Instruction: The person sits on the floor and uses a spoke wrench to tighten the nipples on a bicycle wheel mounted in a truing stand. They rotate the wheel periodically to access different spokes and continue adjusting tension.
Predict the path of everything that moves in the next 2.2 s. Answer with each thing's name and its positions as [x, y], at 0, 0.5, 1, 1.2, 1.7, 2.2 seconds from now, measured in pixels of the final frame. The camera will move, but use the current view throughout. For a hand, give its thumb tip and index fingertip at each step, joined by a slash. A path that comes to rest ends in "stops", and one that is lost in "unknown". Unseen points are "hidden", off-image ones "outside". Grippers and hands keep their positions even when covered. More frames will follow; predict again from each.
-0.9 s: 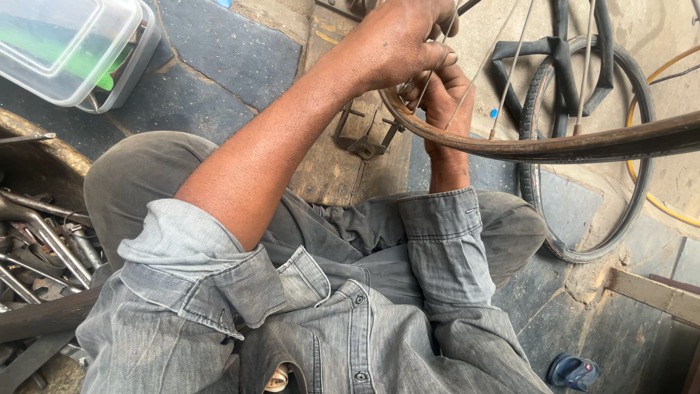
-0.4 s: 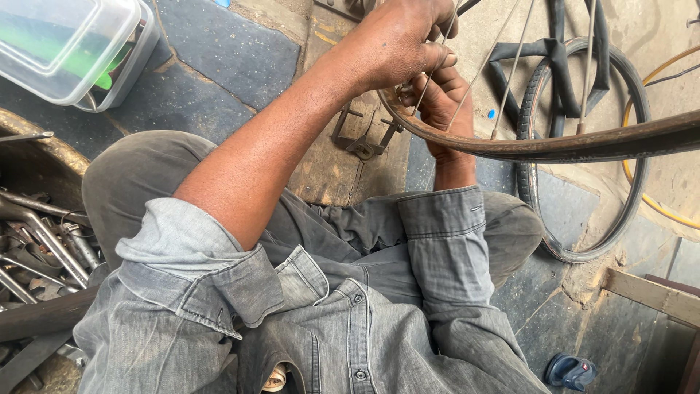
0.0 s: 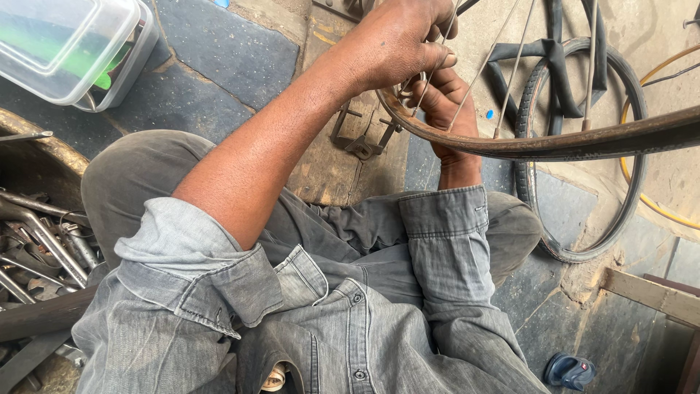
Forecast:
spoked bicycle wheel: [536, 109] [536, 116] [542, 120] [552, 85] outside outside
round metal spoke wrench: [405, 92] [410, 90] [412, 94] [411, 99] [415, 107] [403, 110]
left hand: [451, 55]/[445, 33] [454, 61]/[447, 38] [444, 67]/[440, 42] [444, 73]/[449, 22] [441, 83]/[441, 57] [442, 95]/[439, 64]
right hand: [414, 82]/[411, 67] [420, 84]/[411, 74] [407, 96]/[403, 85] [412, 87]/[408, 78] [421, 88]/[416, 84] [412, 101]/[407, 90]

